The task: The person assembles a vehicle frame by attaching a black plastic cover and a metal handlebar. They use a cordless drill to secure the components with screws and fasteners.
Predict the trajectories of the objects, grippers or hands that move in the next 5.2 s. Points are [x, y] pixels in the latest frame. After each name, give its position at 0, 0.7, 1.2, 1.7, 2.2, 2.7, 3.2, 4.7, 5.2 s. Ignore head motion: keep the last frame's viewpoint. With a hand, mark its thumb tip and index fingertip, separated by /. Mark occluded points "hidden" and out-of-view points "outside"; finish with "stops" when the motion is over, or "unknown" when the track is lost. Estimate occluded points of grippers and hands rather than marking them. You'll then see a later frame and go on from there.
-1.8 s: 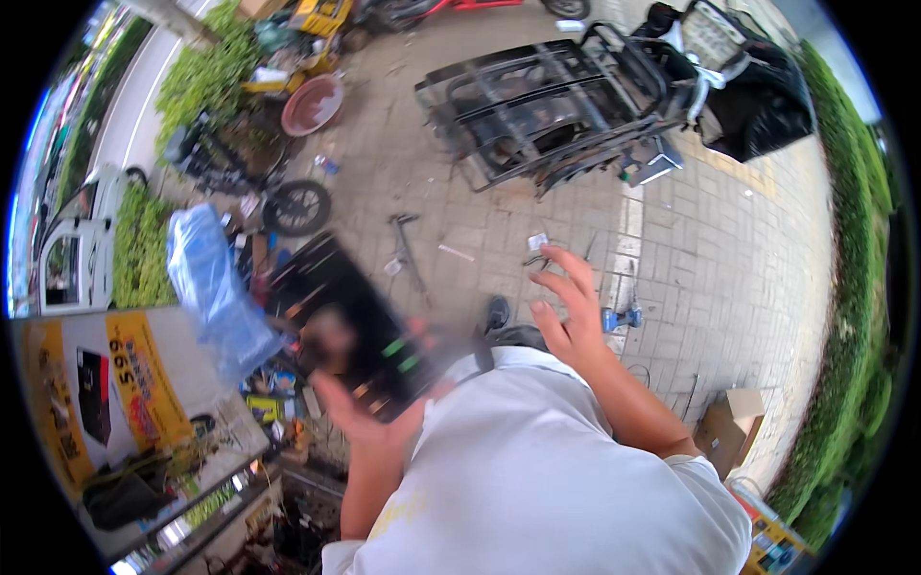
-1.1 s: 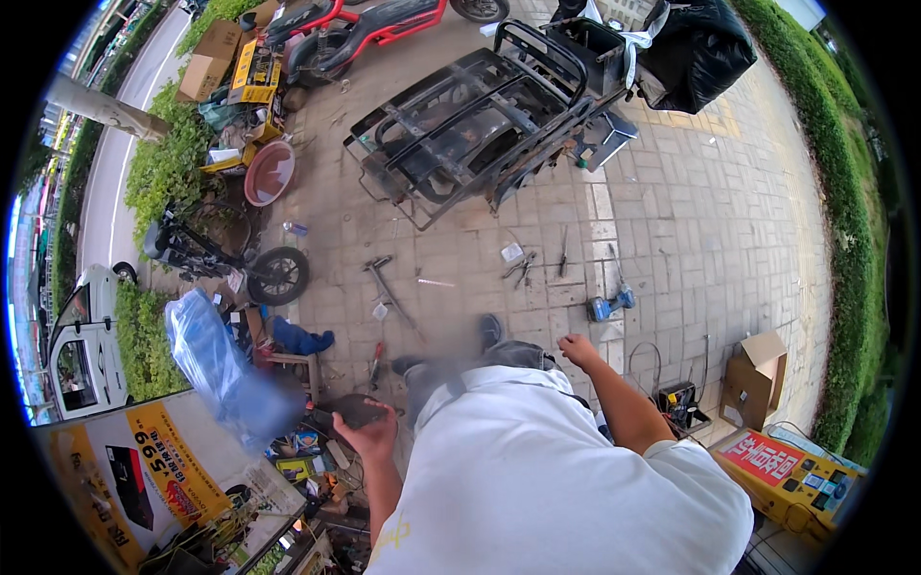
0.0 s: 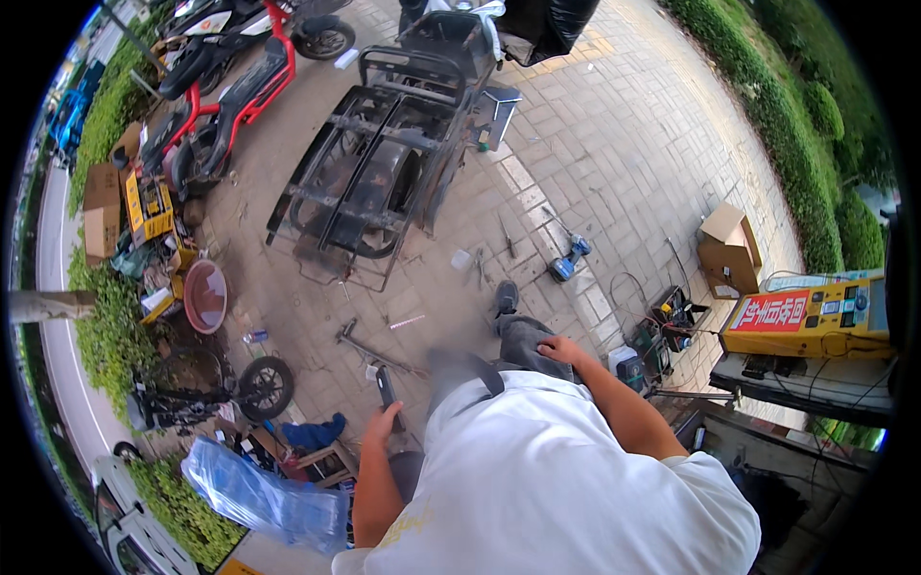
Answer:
black smartphone: [387, 395] [432, 304] [508, 121] [520, 52] [485, 34] outside outside [434, 42] [439, 67]
left hand: [398, 402]/[399, 409] [447, 311]/[434, 322] [518, 125]/[514, 139] [520, 48]/[530, 68] [471, 34]/[495, 38] outside outside [471, 23]/[455, 34] [440, 48]/[467, 57]
right hand: [537, 350]/[537, 347] [596, 287]/[596, 294] [606, 272]/[602, 278] [604, 152]/[603, 161] [532, 56]/[529, 61] [556, 82]/[559, 87] [550, 81]/[555, 87] [457, 100]/[452, 98] [428, 110]/[417, 104]

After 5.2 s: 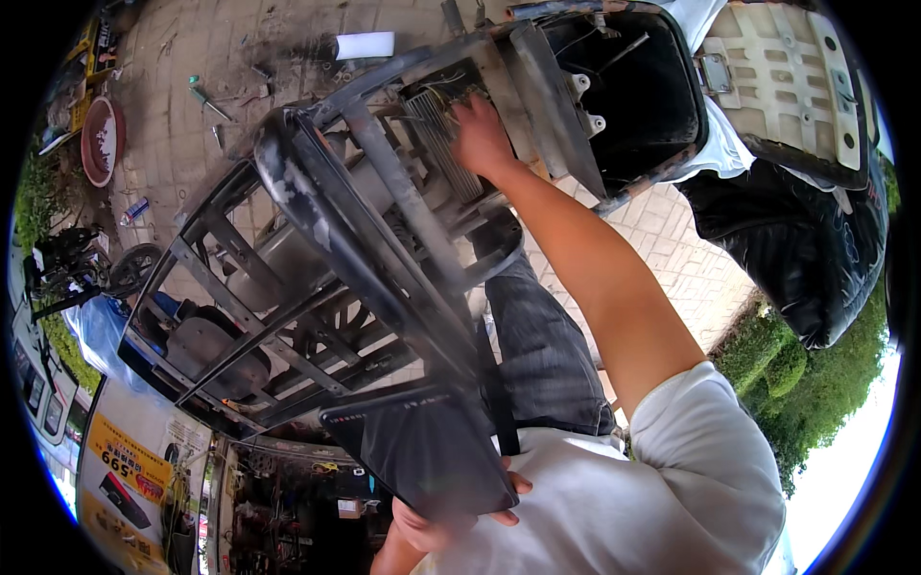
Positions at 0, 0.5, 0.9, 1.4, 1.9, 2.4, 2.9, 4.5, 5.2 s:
black smartphone: [422, 453] [420, 435] [413, 429] [421, 434] [413, 413] [419, 434] [418, 431] hidden hidden
left hand: [434, 511]/[492, 460] [456, 487]/[494, 461] [470, 489]/[500, 464] [471, 505]/[501, 461] [486, 489]/[495, 463] [468, 507]/[504, 491] [476, 503]/[515, 483] unknown
right hand: [460, 136]/[458, 104] [461, 115]/[464, 94] [462, 111]/[456, 92] [461, 134]/[464, 112] [462, 112]/[465, 93] [456, 99]/[467, 94] [452, 103]/[475, 94] [448, 101]/[463, 94] [454, 106]/[486, 95]

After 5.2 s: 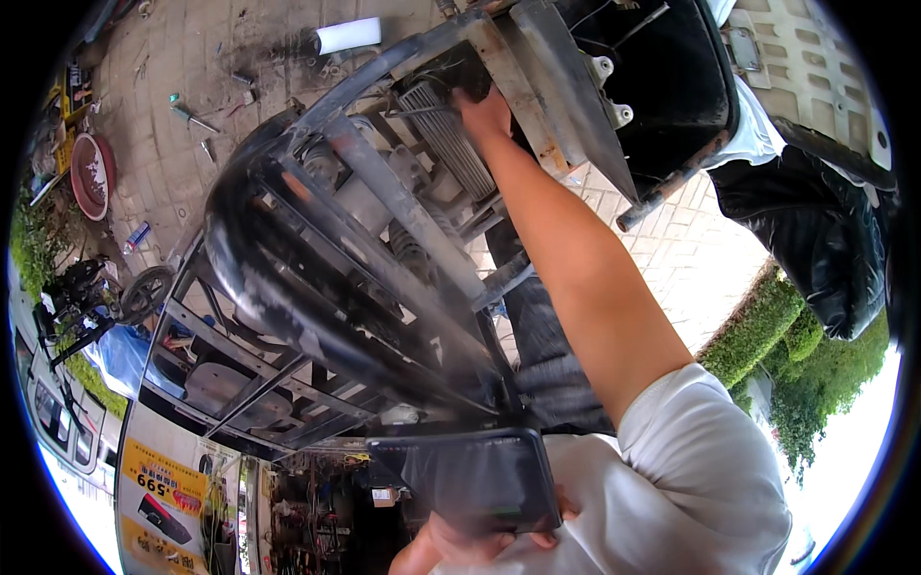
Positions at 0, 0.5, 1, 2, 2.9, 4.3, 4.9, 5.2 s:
black smartphone: hidden [474, 477] [474, 467] [491, 488] [488, 571] [690, 396] hidden hidden
hinged scooter seat with white underside: [809, 83] [809, 83] [809, 83] [809, 83] [809, 83] [809, 83] [809, 83] [811, 54]
right hand: [455, 92]/[488, 76] [420, 88]/[438, 86] [438, 75]/[452, 77] [455, 106]/[467, 93] [631, 418]/[619, 402] [685, 419]/[683, 385] [679, 398]/[676, 345] unknown

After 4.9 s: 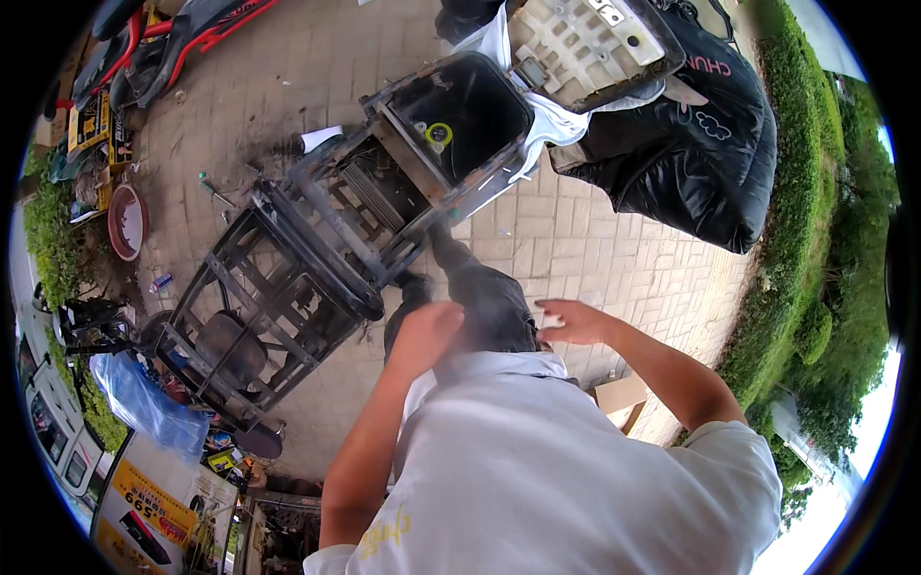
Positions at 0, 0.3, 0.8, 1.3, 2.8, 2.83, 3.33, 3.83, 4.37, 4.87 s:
hinged scooter seat with white underside: [590, 46] [589, 39] [594, 41] [599, 57] [551, 85] [550, 86] [541, 95] [534, 82] [488, 81] [488, 81]
black plastic storage bin: [458, 125] [458, 123] [473, 124] [465, 138] [412, 170] [412, 171] [406, 176] [396, 182] stops
Y-shaped metal socket wrench: hidden hidden hidden hidden hidden hidden hidden hidden [414, 140] [400, 167]
left hand: [456, 315]/[458, 310] [420, 210]/[421, 217] [432, 163]/[431, 173] [417, 192]/[417, 192] [376, 225]/[376, 229] [375, 225]/[375, 229] [364, 229]/[362, 229] [352, 239]/[352, 241] [220, 336]/[242, 324] [183, 405]/[211, 414]
right hand: [541, 327]/[540, 296] [650, 48]/[671, 34] [620, 0]/[640, 6] [656, 24]/[672, 24] [608, 56]/[618, 54] [607, 58]/[618, 56] [602, 66]/[610, 61] [603, 55]/[610, 56] [401, 152]/[410, 160] [397, 158]/[401, 163]

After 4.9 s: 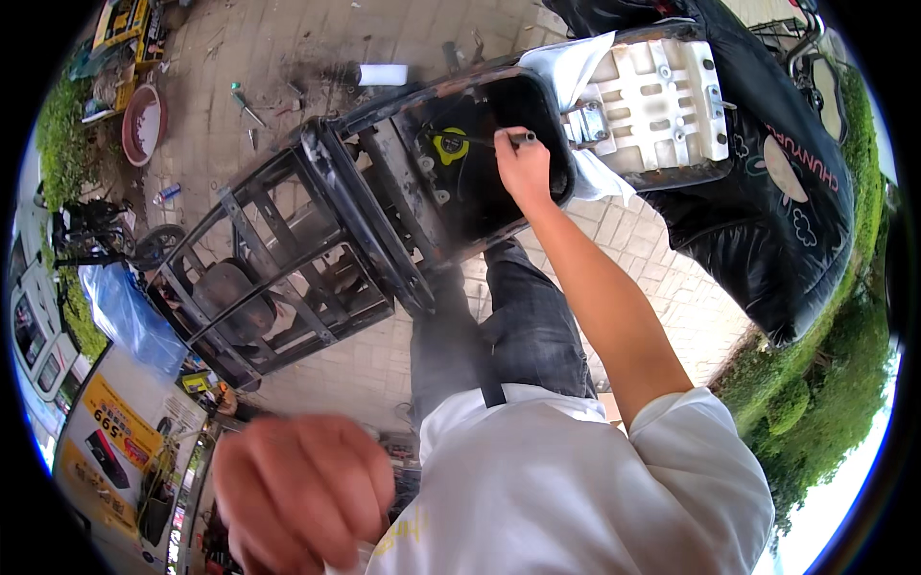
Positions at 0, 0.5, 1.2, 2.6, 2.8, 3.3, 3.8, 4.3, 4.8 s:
hinged scooter seat with white underside: [651, 103] [651, 103] [651, 103] [651, 103] [651, 103] [660, 129] [658, 131] [663, 145] [662, 148]
Y-shaped metal socket wrench: [497, 141] [626, 238] hidden hidden [571, 316] stops
left hand: [263, 566]/[291, 547] [378, 137]/[376, 123] [371, 98]/[359, 91] [427, 160]/[413, 115] [420, 184]/[373, 172] [398, 166]/[393, 163] [401, 202]/[401, 197] stops
right hand: [501, 132]/[501, 138] [681, 266]/[668, 262] [490, 121]/[490, 121] [529, 162]/[519, 154] [667, 191]/[654, 194] [679, 176]/[675, 186] stops

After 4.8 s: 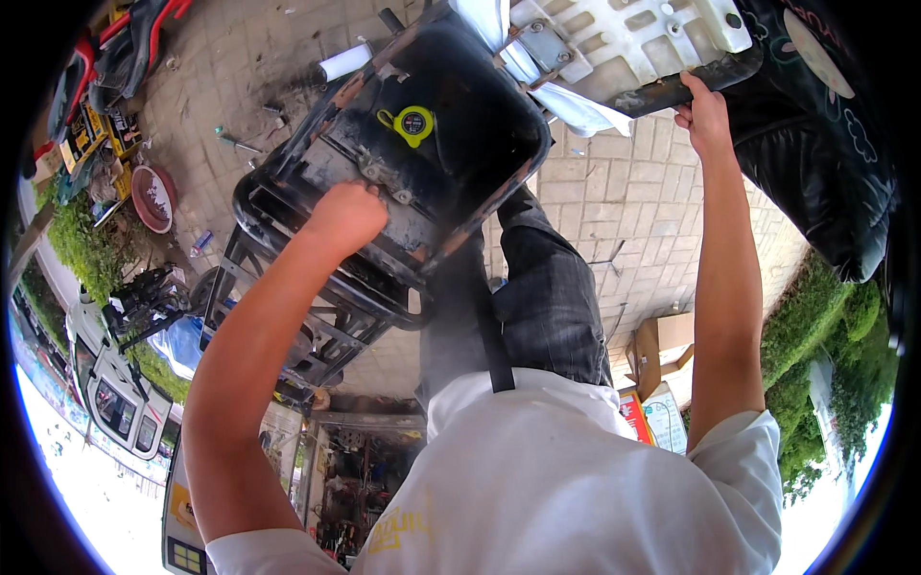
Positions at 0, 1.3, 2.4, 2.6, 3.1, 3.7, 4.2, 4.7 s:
hinged scooter seat with white underside: [642, 43] [653, 50] [608, 5] stops
left hand: [366, 215]/[369, 204] [364, 217]/[366, 206] [270, 178]/[264, 153] [282, 170]/[270, 153] [282, 168]/[269, 152] [283, 168]/[270, 155] [285, 170]/[273, 156] [291, 170]/[279, 162]
right hand: [682, 73]/[683, 85] [682, 72]/[683, 84] [428, 85]/[436, 82] [424, 73]/[431, 69] [414, 63]/[422, 53] [416, 60]/[428, 56] [414, 58]/[428, 58] [425, 70]/[425, 60]

